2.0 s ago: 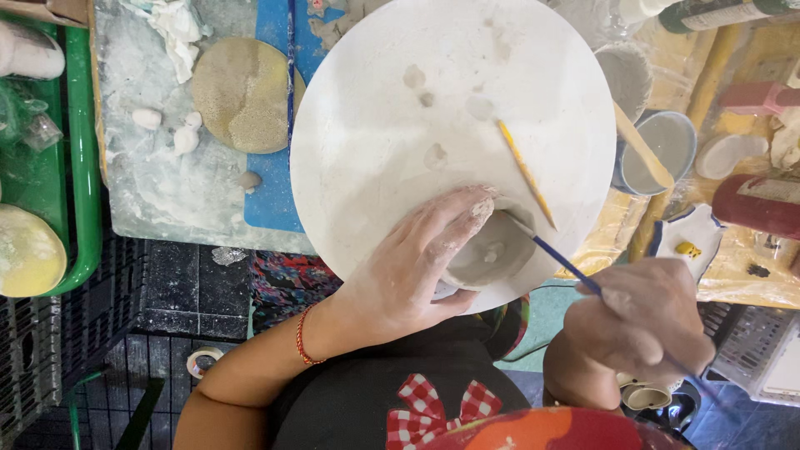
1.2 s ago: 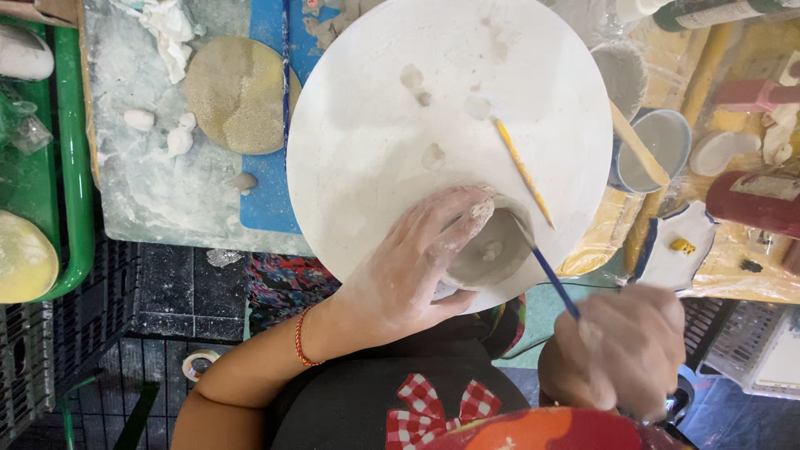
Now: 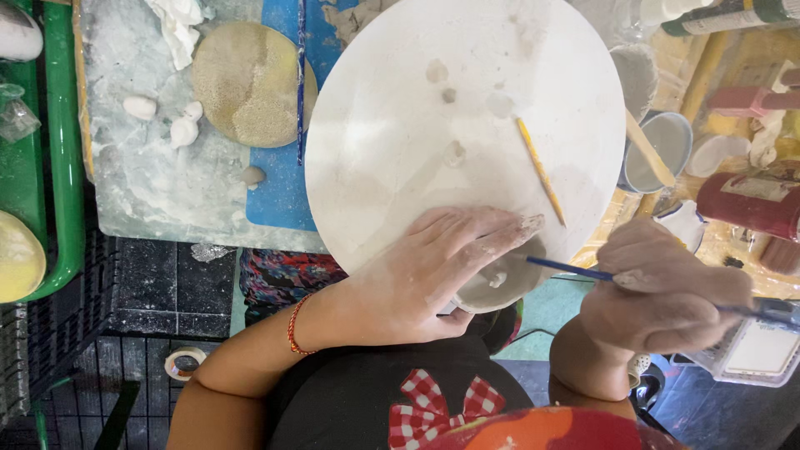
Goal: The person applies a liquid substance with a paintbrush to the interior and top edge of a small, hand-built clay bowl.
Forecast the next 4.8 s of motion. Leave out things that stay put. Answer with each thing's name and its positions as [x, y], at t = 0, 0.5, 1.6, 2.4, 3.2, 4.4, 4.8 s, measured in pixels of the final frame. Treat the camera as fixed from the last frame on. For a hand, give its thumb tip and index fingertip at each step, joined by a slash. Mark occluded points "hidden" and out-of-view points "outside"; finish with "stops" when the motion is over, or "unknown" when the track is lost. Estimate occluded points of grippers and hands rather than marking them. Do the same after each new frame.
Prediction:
blue-handled paintbrush: [644, 284] [635, 348] [621, 337] [638, 289] [655, 277] [636, 299] [599, 338]
right hand: [698, 315]/[660, 272] [577, 302]/[659, 336] [575, 305]/[639, 325] [710, 313]/[665, 284] [707, 295]/[697, 265] [683, 330]/[661, 291] [577, 317]/[607, 326]

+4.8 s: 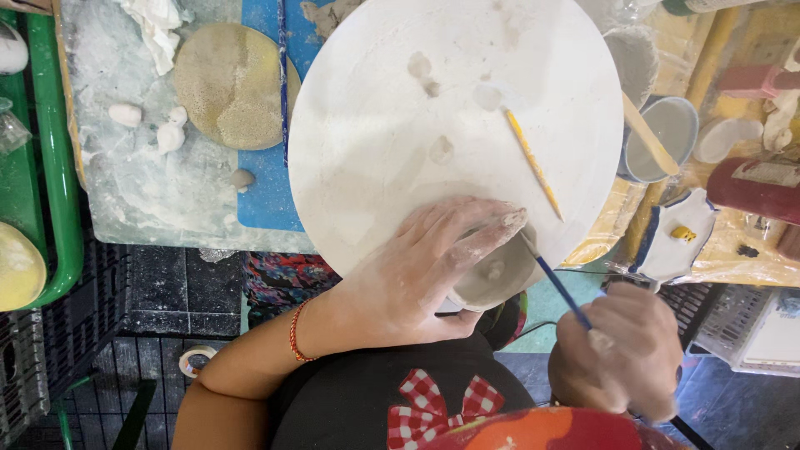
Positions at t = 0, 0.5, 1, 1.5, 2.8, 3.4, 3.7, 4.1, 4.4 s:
small gray clay bowl: [489, 260] [493, 259] [497, 257] [497, 257] [514, 258] [523, 274] [522, 282] [520, 286] [513, 270]
blue-handled paintbrush: [598, 337] [639, 304] [600, 300] [609, 365] [592, 341] [617, 304] [576, 391] [571, 351] [595, 366]
left hand: [474, 319]/[518, 219] [480, 314]/[513, 213] [482, 311]/[511, 215] [484, 312]/[505, 215] [491, 301]/[517, 208] [496, 303]/[536, 226] [496, 305]/[538, 250] [498, 311]/[537, 252] [495, 306]/[539, 234]
right hand: [576, 316]/[605, 325] [700, 344]/[678, 295] [634, 340]/[642, 308] [578, 329]/[594, 355] [604, 351]/[611, 333] [641, 316]/[631, 291] [565, 381]/[580, 381] [570, 355]/[579, 348] [630, 414]/[618, 378]

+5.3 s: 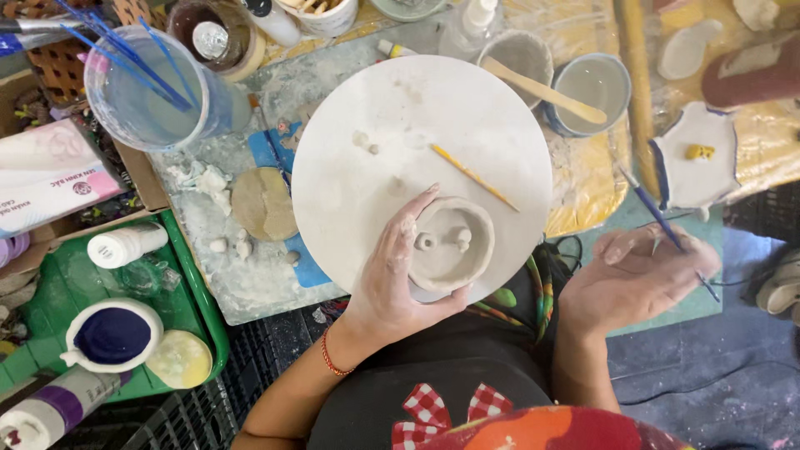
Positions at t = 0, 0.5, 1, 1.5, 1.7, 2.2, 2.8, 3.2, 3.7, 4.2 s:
small gray clay bowl: [448, 243] [442, 229] [389, 224] [348, 189] [376, 164] hidden hidden hidden hidden hidden
blue-handled paintbrush: [666, 229] [583, 245] [692, 199] [742, 190] outside [730, 180] [655, 93] outside outside [665, 15]
left hand: [464, 280]/[405, 217] [465, 265]/[391, 176] [397, 312]/[323, 135] [219, 153]/[349, 75] [126, 70]/outside unknown
right hand: [697, 265]/[669, 248] [609, 271]/[611, 257] [696, 198]/[679, 203] [743, 153]/[720, 149] outside/[777, 131] outside [761, 6]/outside outside [571, 67]/[556, 7] [640, 73]/outside

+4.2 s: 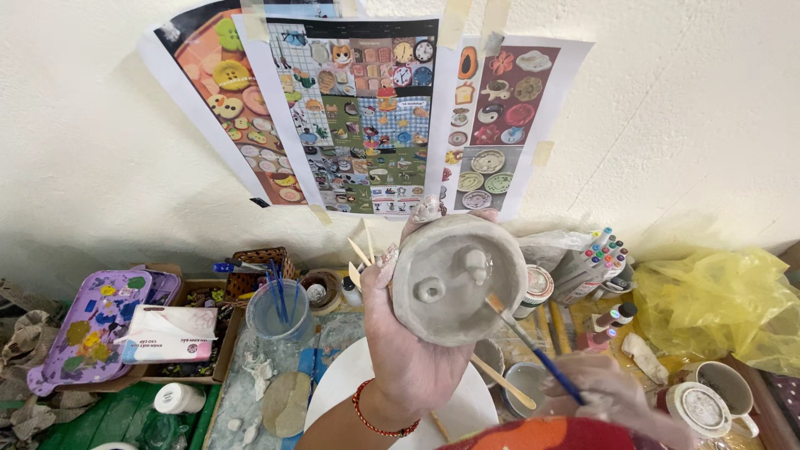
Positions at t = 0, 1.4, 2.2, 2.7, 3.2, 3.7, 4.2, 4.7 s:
small gray clay bowl: [459, 280] [491, 290] [482, 282] [485, 278] [480, 279] [479, 281] [482, 285] [483, 277]
blue-handled paintbrush: [572, 390] [587, 354] [567, 371] [576, 362] [575, 367] [581, 355] [583, 354] [596, 358]
left hand: [389, 252]/[444, 210] [431, 265]/[475, 223] [441, 273]/[461, 223] [455, 275]/[470, 220] [453, 278]/[469, 218] [451, 288]/[469, 231] [444, 278]/[468, 221] [445, 263]/[469, 213]
right hand: [568, 410]/[567, 380] [595, 381]/[609, 355] [573, 375]/[590, 380] [579, 349]/[602, 361] [584, 360]/[621, 368] [590, 365]/[625, 369] [588, 360]/[623, 364] [606, 355]/[634, 361]

